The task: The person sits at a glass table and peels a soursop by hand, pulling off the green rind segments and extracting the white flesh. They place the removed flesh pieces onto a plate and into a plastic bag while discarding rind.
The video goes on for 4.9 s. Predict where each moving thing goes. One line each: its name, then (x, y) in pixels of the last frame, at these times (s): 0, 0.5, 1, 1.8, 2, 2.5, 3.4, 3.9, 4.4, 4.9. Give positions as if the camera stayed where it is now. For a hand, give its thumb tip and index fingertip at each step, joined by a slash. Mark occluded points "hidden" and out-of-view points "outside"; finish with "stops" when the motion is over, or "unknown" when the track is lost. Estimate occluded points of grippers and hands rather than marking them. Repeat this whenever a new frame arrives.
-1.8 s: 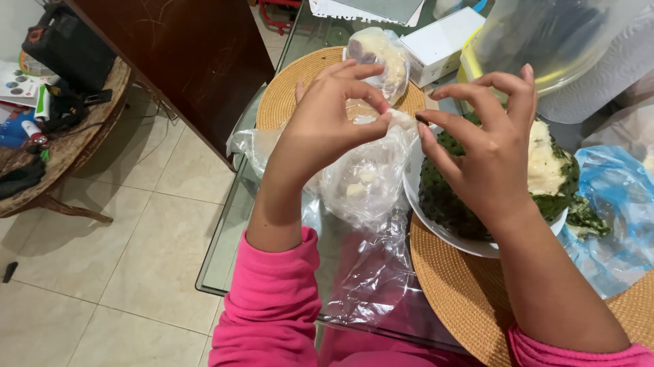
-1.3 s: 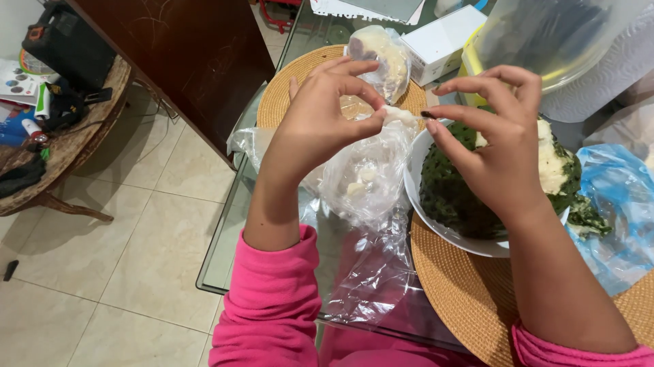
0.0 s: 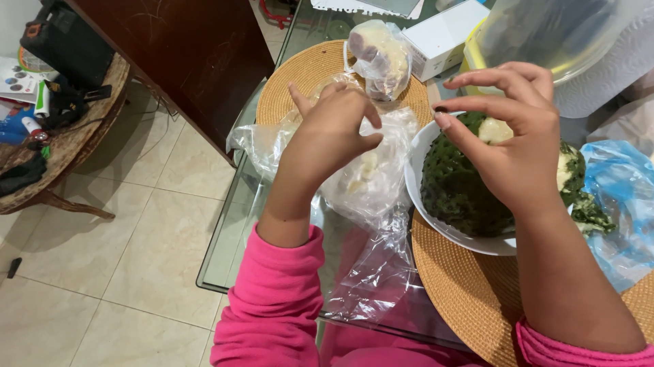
black soursop seed: (440, 109) outside outside outside outside hidden hidden hidden hidden hidden
left hand: (379, 141)/(374, 130) (507, 204)/(509, 181) outside outside (596, 210)/(618, 182) (506, 144)/(515, 124) (519, 149)/(533, 125) (540, 159)/(547, 132) (570, 160)/(573, 142) (519, 180)/(515, 96)
right hand: (442, 119)/(442, 101) (645, 158)/outside outside outside (630, 220)/(638, 196) (560, 157)/(562, 137) (545, 170)/(556, 159) (611, 139)/(617, 123) (590, 156)/(603, 143) (611, 147)/(618, 132)

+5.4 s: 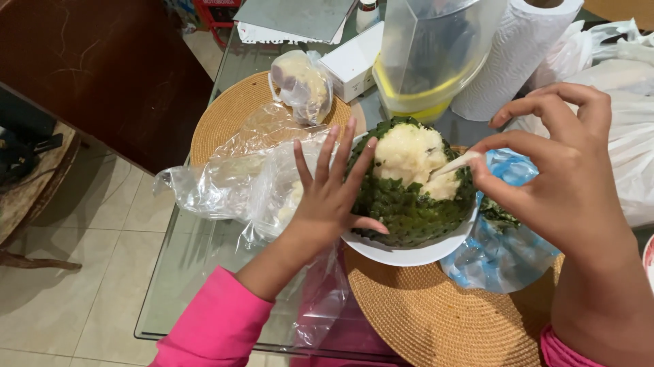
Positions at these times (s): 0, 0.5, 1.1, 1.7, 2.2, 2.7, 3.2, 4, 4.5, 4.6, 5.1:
stringy white soursop flesh piece: (459, 162) (445, 168) (445, 163) (444, 153) (448, 160) (457, 156) (454, 160) (442, 165) (441, 167) (441, 166) (439, 157)
left hand: (391, 234)/(371, 140) (435, 193)/(432, 162) (438, 176)/(433, 164) (434, 170)/(429, 159) (439, 175)/(435, 169) (444, 180)/(432, 175) (441, 180)/(431, 172) (437, 188)/(430, 177) (435, 183)/(426, 169) (434, 182)/(424, 168) (437, 174)/(417, 151)
right hand: (482, 164)/(481, 149) (462, 168)/(465, 157) (451, 177)/(454, 143) (453, 172)/(451, 154) (461, 168)/(457, 150) (479, 147)/(477, 138) (472, 159)/(472, 146) (451, 187)/(455, 165) (447, 196)/(447, 175) (448, 190)/(450, 171) (455, 168)/(454, 152)

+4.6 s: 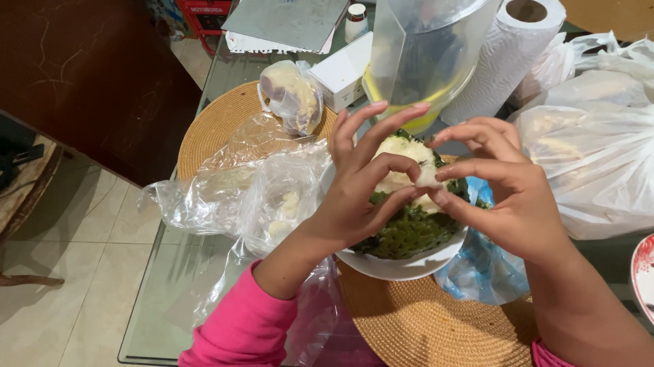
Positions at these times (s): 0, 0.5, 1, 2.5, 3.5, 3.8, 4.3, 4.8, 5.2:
stringy white soursop flesh piece: (427, 176) (425, 167) (426, 173) (475, 207) outside outside (634, 267) (442, 194) (410, 187)
left hand: (421, 192)/(410, 178) (423, 184)/(402, 162) (422, 184)/(421, 166) (442, 206)/(447, 191) outside outside (545, 278)/(610, 241) (414, 212)/(428, 184) (399, 200)/(396, 184)
right hand: (435, 199)/(435, 181) (440, 178)/(439, 163) (440, 175)/(441, 165) (493, 199)/(499, 199) outside outside (646, 272)/outside (452, 197)/(449, 187) (428, 191)/(423, 176)

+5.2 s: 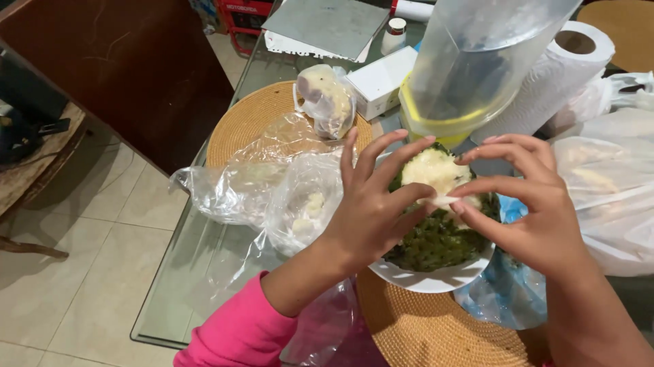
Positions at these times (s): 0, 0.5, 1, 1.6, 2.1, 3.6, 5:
stringy white soursop flesh piece: (441, 201) (452, 208) (448, 221) (429, 217) hidden hidden hidden
left hand: (429, 213)/(427, 196) (437, 217)/(437, 215) (444, 224)/(447, 218) (427, 219)/(427, 212) (278, 203)/(273, 203) (465, 294)/(483, 282) (429, 186)/(436, 162)
right hand: (458, 207)/(456, 191) (477, 218)/(483, 203) (461, 224)/(466, 210) (473, 208)/(477, 197) (414, 240)/(404, 229) (511, 286)/(520, 278) (480, 195)/(485, 171)

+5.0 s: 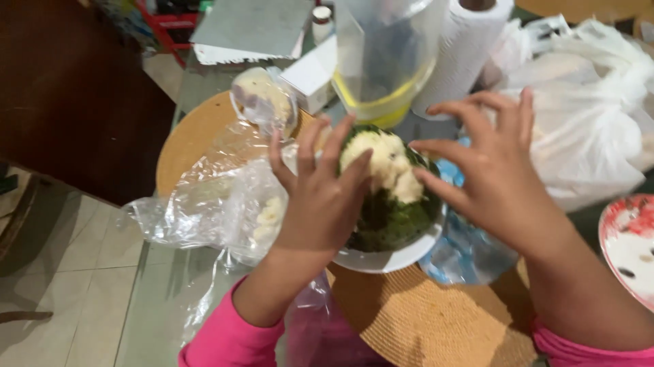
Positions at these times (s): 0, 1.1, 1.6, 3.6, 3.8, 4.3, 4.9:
left hand: (368, 179)/(367, 155) (350, 184)/(362, 161) (371, 181)/(370, 162) (405, 277)/(405, 271) (385, 260)/(395, 228) (381, 213)/(389, 192) (379, 190)/(384, 169)
right hand: (417, 177)/(417, 153) (395, 197)/(397, 182) (399, 200)/(402, 188) (407, 179)/(402, 157) (405, 186)/(402, 164) (396, 196)/(400, 175) (411, 176)/(410, 162)

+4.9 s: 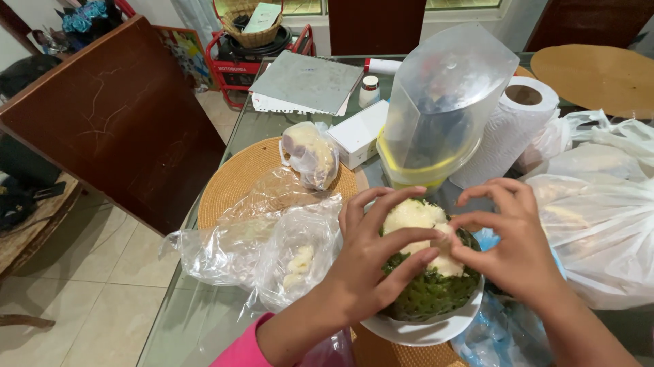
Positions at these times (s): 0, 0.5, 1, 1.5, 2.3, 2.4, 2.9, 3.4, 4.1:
round white soursop flesh piece: (443, 240) (443, 240) (433, 230) (434, 235) (440, 238) (435, 236) (438, 235) (444, 236) (443, 245)
left hand: (432, 259)/(439, 239) (435, 259)/(432, 238) (427, 245)/(423, 232) (434, 253)/(432, 240) (437, 256)/(429, 241) (433, 252)/(424, 239) (429, 244)/(418, 228) (432, 252)/(433, 229) (433, 254)/(431, 238)
right hand: (456, 245)/(456, 231) (457, 248)/(455, 235) (443, 251)/(441, 235) (444, 250)/(445, 234) (452, 244)/(443, 233) (449, 247)/(437, 241) (454, 239)/(439, 234) (448, 241)/(440, 233) (450, 257)/(446, 246)

